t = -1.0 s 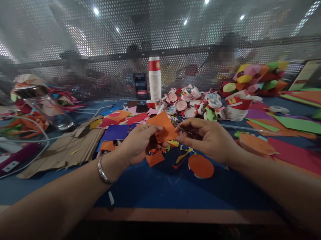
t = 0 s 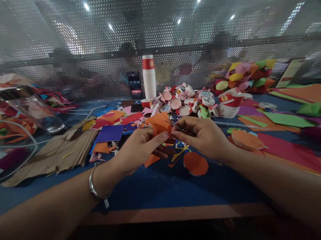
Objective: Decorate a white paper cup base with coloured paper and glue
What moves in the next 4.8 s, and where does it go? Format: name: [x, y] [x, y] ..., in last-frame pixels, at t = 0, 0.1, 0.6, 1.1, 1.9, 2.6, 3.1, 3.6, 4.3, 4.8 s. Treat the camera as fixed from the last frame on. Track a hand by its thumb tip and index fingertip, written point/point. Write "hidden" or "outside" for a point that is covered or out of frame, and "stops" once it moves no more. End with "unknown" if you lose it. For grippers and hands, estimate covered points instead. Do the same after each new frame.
orange paper piece: [160, 124] [160, 126] [163, 133] [162, 136] [165, 138] [163, 137] [164, 139] [165, 135] [168, 128] [166, 131]
small dark scissors: [180, 127] [179, 128] [181, 129] [180, 129] [183, 127] [182, 127] [184, 128] [186, 121] [190, 112] [186, 116]
left hand: [174, 133]/[172, 142] [170, 129]/[171, 139] [169, 138]/[174, 137] [173, 136]/[171, 132] [168, 126]/[175, 132] [177, 145]/[181, 140] [180, 147]/[179, 146] [177, 143]/[168, 132] [179, 142]/[179, 132] [177, 138]/[174, 140]
right hand: [171, 133]/[176, 135] [172, 134]/[175, 135] [170, 134]/[173, 137] [169, 134]/[174, 136] [168, 135]/[174, 133] [169, 135]/[175, 132] [170, 137]/[176, 134] [171, 131]/[176, 127] [177, 123]/[181, 123] [172, 129]/[177, 129]

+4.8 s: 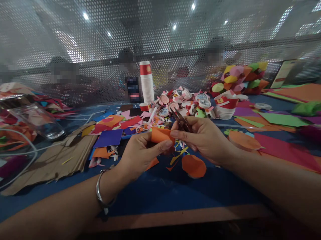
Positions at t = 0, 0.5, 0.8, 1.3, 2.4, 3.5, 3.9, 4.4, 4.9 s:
orange paper piece: [162, 135] [162, 137] [162, 139] [163, 137] [162, 136] [158, 138] [155, 136] [160, 138] [158, 139]
small dark scissors: [181, 121] [180, 121] [179, 123] [177, 124] [176, 125] [172, 129] [178, 138] [178, 133] [179, 132]
left hand: [174, 141]/[171, 144] [173, 141]/[157, 134] [170, 131]/[165, 134] [166, 132]/[162, 136] [170, 143]/[162, 131] [168, 138]/[164, 136] [165, 136]/[160, 135] [164, 133]/[170, 136] [171, 143]/[172, 135]
right hand: [168, 133]/[173, 133] [167, 131]/[173, 134] [166, 133]/[172, 134] [166, 140]/[170, 135] [165, 140]/[170, 138] [164, 141]/[172, 144] [164, 144]/[166, 138] [165, 139]/[170, 140] [166, 138]/[171, 138]

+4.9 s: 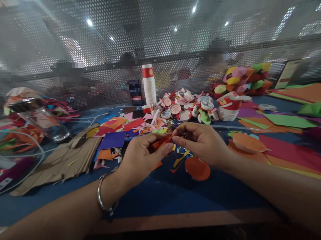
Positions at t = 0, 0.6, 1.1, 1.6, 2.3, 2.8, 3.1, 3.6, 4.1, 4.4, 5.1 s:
orange paper piece: [162, 141] [162, 142] [167, 140] [169, 140] [153, 133] [153, 134] [155, 135] [161, 143] [163, 143] [164, 142] [162, 136]
small dark scissors: [183, 134] [184, 135] [184, 135] [184, 134] [177, 137] [180, 141] [179, 142] [181, 146] [181, 147] [181, 146] [177, 132]
left hand: [175, 145]/[175, 137] [171, 145]/[174, 140] [171, 141]/[171, 142] [171, 141]/[170, 145] [156, 129]/[154, 133] [155, 132]/[148, 135] [157, 132]/[149, 137] [161, 138]/[155, 146] [163, 139]/[156, 147] [162, 139]/[155, 147] [161, 133]/[156, 140]
right hand: [170, 140]/[174, 140] [169, 140]/[174, 137] [170, 141]/[176, 142] [172, 140]/[178, 142] [172, 140]/[174, 144] [171, 147]/[176, 148] [170, 150]/[175, 149] [169, 153]/[179, 154] [170, 154]/[181, 157] [169, 153]/[182, 156] [172, 140]/[179, 143]

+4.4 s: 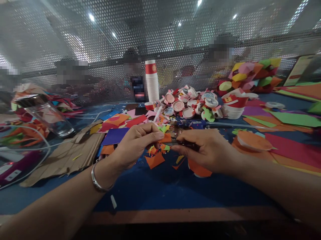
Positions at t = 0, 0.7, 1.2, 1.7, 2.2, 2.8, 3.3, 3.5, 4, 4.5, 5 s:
orange paper piece: [166, 138] [165, 132] [166, 135] [166, 130] [164, 129] [157, 126] [156, 123] [156, 123] [159, 125] stops
small dark scissors: [184, 142] [180, 128] [184, 131] [188, 128] [188, 126] [176, 131] stops
left hand: [164, 135]/[158, 143] [164, 129]/[159, 136] [172, 138]/[169, 137] [165, 137]/[169, 134] [159, 133]/[165, 131] [154, 126]/[156, 127] [151, 125]/[154, 126] [152, 124]/[153, 125] [157, 125]/[160, 126] [159, 126]/[164, 129] [160, 126]/[164, 128]
right hand: [171, 149]/[185, 152] [175, 135]/[181, 139] [173, 135]/[179, 140] [173, 133]/[179, 138] [174, 131]/[180, 137] [178, 129]/[176, 149] [177, 130]/[176, 150] [177, 130]/[176, 150] [177, 129]/[178, 150] [176, 129]/[178, 150] [177, 130]/[181, 150]

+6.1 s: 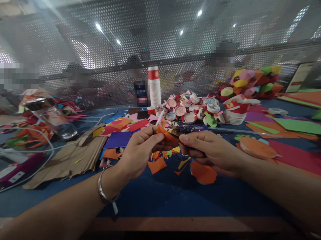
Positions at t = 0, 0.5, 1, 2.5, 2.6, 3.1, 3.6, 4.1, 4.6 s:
orange paper piece: [167, 135] [172, 142] [175, 140] [165, 130] [164, 130] [173, 140] [173, 140] [162, 143] [162, 149]
small dark scissors: [176, 136] [183, 135] [185, 131] [180, 139] [179, 140] [183, 139] [183, 139] [182, 146] [184, 145]
left hand: [168, 134]/[170, 138] [176, 144]/[179, 144] [181, 152]/[175, 150] [169, 140]/[166, 126] [166, 139]/[165, 126] [171, 149]/[174, 134] [174, 148]/[175, 134] [167, 146]/[169, 135] [160, 156]/[168, 138]
right hand: [179, 135]/[185, 154] [174, 147]/[177, 147] [177, 142]/[179, 144] [179, 133]/[179, 148] [178, 135]/[184, 150] [175, 147]/[178, 155] [174, 145]/[182, 157] [179, 137]/[182, 151] [180, 134]/[182, 147]

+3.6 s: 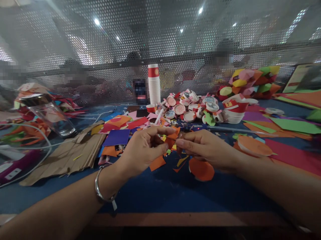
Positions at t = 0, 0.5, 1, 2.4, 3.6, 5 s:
orange paper piece: [172, 138] [161, 141] [161, 146] [173, 142] [173, 140] [173, 139]
small dark scissors: [182, 137] [181, 144] [183, 142] [185, 134] [184, 133] [183, 132]
left hand: [173, 146]/[174, 132] [166, 144]/[168, 133] [159, 153]/[167, 136] [176, 145]/[164, 136] [179, 144]/[171, 140] [180, 140]/[170, 139]
right hand: [173, 143]/[181, 154] [178, 135]/[181, 149] [179, 132]/[181, 145] [176, 143]/[179, 147] [175, 145]/[181, 145] [176, 140]/[178, 145]

